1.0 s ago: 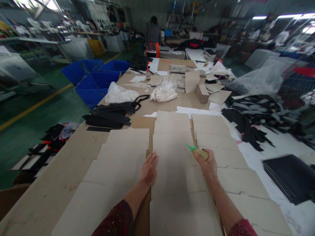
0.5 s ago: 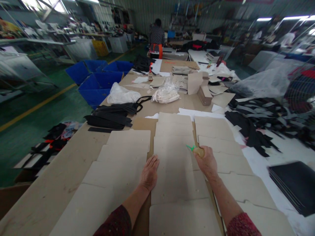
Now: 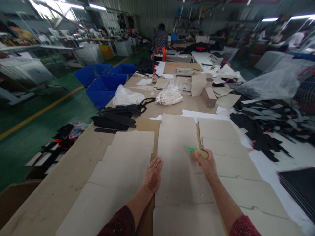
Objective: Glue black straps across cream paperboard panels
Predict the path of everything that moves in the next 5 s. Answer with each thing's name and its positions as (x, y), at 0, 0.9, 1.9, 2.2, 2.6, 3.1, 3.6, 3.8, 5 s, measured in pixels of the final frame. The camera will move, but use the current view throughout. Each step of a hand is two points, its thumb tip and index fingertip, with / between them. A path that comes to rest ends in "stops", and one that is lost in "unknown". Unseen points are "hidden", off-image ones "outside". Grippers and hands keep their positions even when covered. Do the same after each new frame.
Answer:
glue bottle with green nozzle: (199, 153) (177, 152) (199, 139) (197, 137) (197, 137) (176, 135) (177, 133) (178, 134) (180, 131)
left hand: (159, 168)/(164, 163) (161, 155)/(165, 152) (159, 155)/(163, 146) (159, 155)/(164, 146) (159, 155)/(163, 146) (159, 156)/(163, 147) (159, 156)/(163, 147) (159, 156)/(163, 147) (161, 140)/(165, 134)
right hand: (197, 153)/(202, 151) (176, 155)/(177, 150) (196, 139)/(201, 137) (195, 138)/(198, 134) (193, 137)/(199, 134) (174, 137)/(177, 132) (175, 135)/(178, 131) (176, 135)/(179, 131) (177, 132)/(182, 129)

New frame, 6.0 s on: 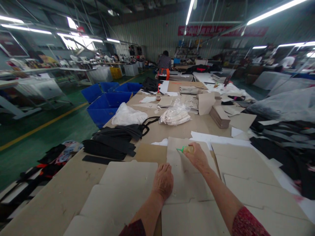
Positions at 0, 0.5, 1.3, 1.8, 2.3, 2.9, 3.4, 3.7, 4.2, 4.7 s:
glue bottle with green nozzle: (188, 149) (199, 151) (216, 154) (256, 176) hidden hidden hidden hidden hidden hidden
left hand: (170, 173)/(173, 169) (170, 172)/(173, 168) (170, 172)/(173, 168) (172, 170)/(172, 168) (188, 181)/(183, 173) unknown

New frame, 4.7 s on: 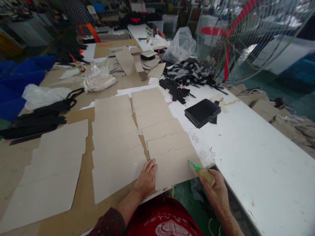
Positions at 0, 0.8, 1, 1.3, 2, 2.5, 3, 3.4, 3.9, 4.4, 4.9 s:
glue bottle with green nozzle: (205, 174) (201, 166) (198, 160) (194, 151) (189, 150) (170, 156) (171, 156) (169, 151) (161, 139) (161, 139) (185, 134)
left hand: (153, 174)/(158, 166) (153, 173)/(158, 166) (153, 174)/(157, 167) (153, 174)/(158, 167) (153, 176)/(158, 167) (154, 176)/(158, 167) (154, 176)/(158, 167) (154, 176)/(158, 167) (152, 161)/(155, 154) (149, 148)/(150, 148) (148, 148)/(148, 141)
right hand: (202, 177)/(207, 172) (200, 167)/(205, 163) unknown

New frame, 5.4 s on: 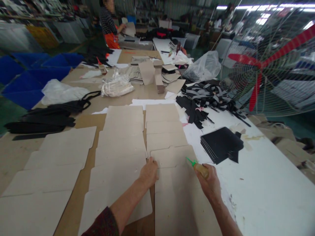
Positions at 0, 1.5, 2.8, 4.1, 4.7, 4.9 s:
glue bottle with green nozzle: (200, 169) (191, 149) (166, 147) (187, 132) (166, 131) (163, 131)
left hand: (155, 177)/(155, 168) (153, 162)/(154, 161) (150, 160)/(154, 147) (153, 143)/(151, 140) (152, 140)/(151, 137) (152, 140)/(151, 138)
right hand: (198, 170)/(203, 166) (189, 150)/(192, 146) (165, 150)/(167, 144) (185, 133)/(187, 129) (164, 133)/(166, 128) (162, 133)/(163, 128)

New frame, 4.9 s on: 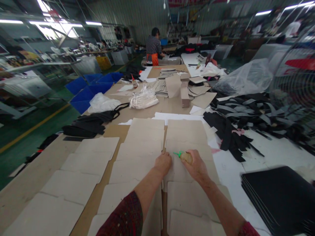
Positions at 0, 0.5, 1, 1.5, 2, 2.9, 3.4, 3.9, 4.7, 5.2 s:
glue bottle with green nozzle: (186, 157) (187, 157) (212, 145) (210, 144) (209, 143) (183, 138) (185, 137) (184, 127) (184, 126) (193, 122)
left hand: (172, 164)/(170, 160) (171, 163)/(171, 156) (166, 169)/(171, 149) (173, 156)/(169, 153) (172, 151)/(170, 147) (172, 147)/(171, 143) (169, 152)/(171, 140) (169, 140)/(173, 132) (172, 138)/(171, 135) (172, 138)/(171, 135)
right hand: (184, 159)/(186, 153) (185, 160)/(187, 154) (208, 145)/(215, 142) (207, 145)/(211, 141) (207, 144)/(210, 141) (183, 140)/(183, 136) (183, 138)/(187, 134) (182, 129)/(185, 125) (183, 127)/(183, 123) (190, 123)/(194, 120)

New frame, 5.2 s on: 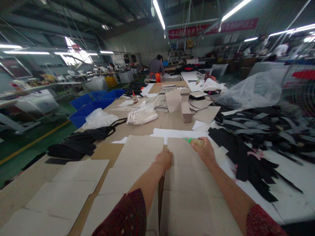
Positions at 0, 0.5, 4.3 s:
glue bottle with green nozzle: (197, 142) (214, 150) hidden
left hand: (172, 162)/(171, 157) (172, 162)/(171, 158) outside
right hand: (193, 143)/(198, 139) (210, 152)/(214, 146) unknown

